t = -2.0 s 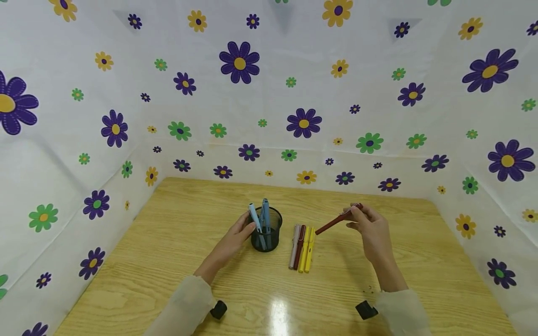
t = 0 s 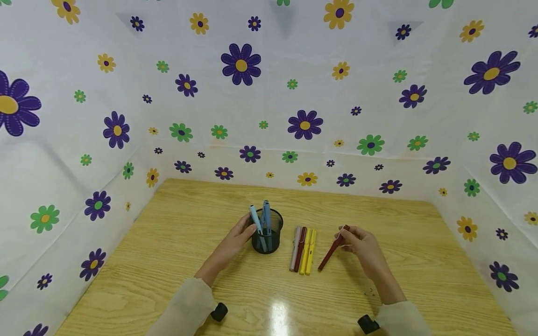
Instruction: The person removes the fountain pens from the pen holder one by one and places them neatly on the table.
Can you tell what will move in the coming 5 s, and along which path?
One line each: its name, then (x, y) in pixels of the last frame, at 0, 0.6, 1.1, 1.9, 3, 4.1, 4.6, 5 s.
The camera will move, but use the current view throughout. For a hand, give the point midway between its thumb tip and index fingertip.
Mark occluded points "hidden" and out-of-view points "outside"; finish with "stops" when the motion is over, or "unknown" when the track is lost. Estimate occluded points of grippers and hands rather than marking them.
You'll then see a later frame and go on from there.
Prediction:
dark red fountain pen: (333, 248) (329, 253) (325, 252) (319, 253) stops
right hand: (339, 227) (335, 230) (330, 232) (325, 229) (323, 231) (310, 218) (294, 210) (283, 205)

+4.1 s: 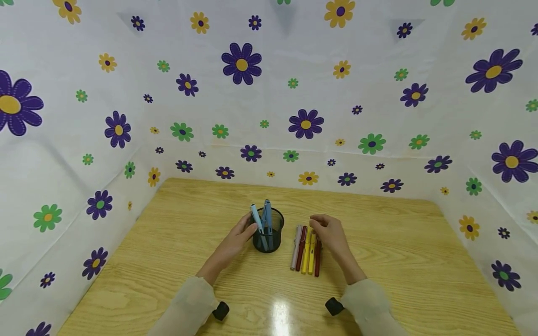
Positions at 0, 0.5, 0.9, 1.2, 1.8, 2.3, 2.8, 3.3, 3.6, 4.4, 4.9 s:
blue fountain pen: (265, 219) (265, 219) (265, 219) (265, 219) (265, 219) (264, 219) (275, 219) (285, 212) (291, 211) (324, 211) (346, 222)
right hand: (311, 218) (295, 209) (284, 204) (279, 203) (270, 205) (268, 205) (277, 201) (295, 196) (304, 195) (338, 195) (357, 204)

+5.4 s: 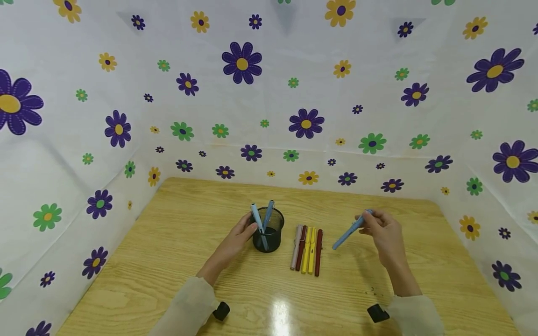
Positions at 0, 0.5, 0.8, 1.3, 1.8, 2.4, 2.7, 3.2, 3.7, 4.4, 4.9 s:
blue fountain pen: (351, 231) (346, 238) (344, 241) (341, 245) (339, 250) (335, 252) (331, 252) stops
right hand: (361, 211) (354, 216) (350, 218) (347, 222) (343, 225) (338, 227) (335, 227) (332, 226) stops

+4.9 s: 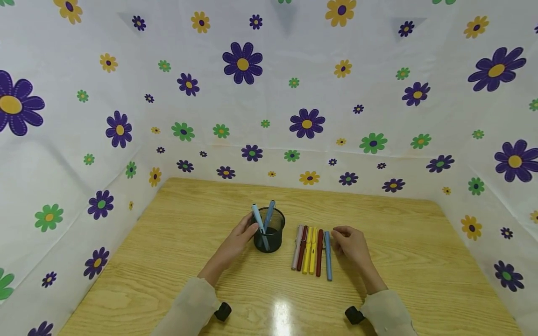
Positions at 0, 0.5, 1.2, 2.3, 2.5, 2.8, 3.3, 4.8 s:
blue fountain pen: (269, 217) (269, 217) (269, 217) (269, 217) (268, 218) (269, 218) (275, 217) (314, 210)
right hand: (332, 229) (325, 220) (297, 206) (272, 202) (270, 204) (270, 206) (278, 207) (326, 200)

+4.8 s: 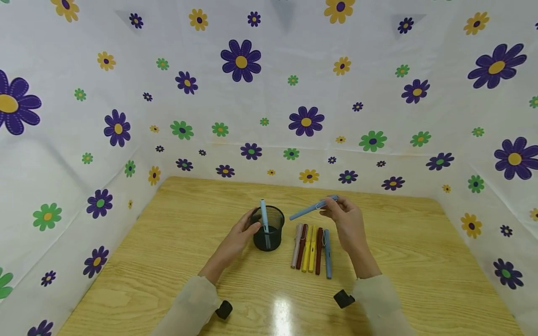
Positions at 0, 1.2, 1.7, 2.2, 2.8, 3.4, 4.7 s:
blue fountain pen: (314, 208) (358, 219) (373, 226) (378, 231) (367, 241) (356, 247) (342, 254)
right hand: (325, 198) (369, 206) (383, 213) (388, 217) (374, 223) (362, 228) (346, 231)

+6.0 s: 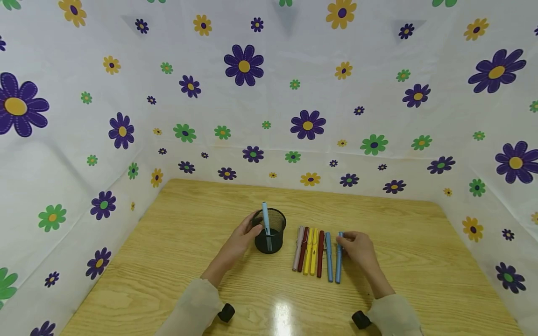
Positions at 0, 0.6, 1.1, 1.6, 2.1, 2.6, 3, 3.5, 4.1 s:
right hand: (339, 235) (338, 235) (331, 227) (314, 218) (295, 209) (284, 206) (276, 205) (267, 205) (270, 210)

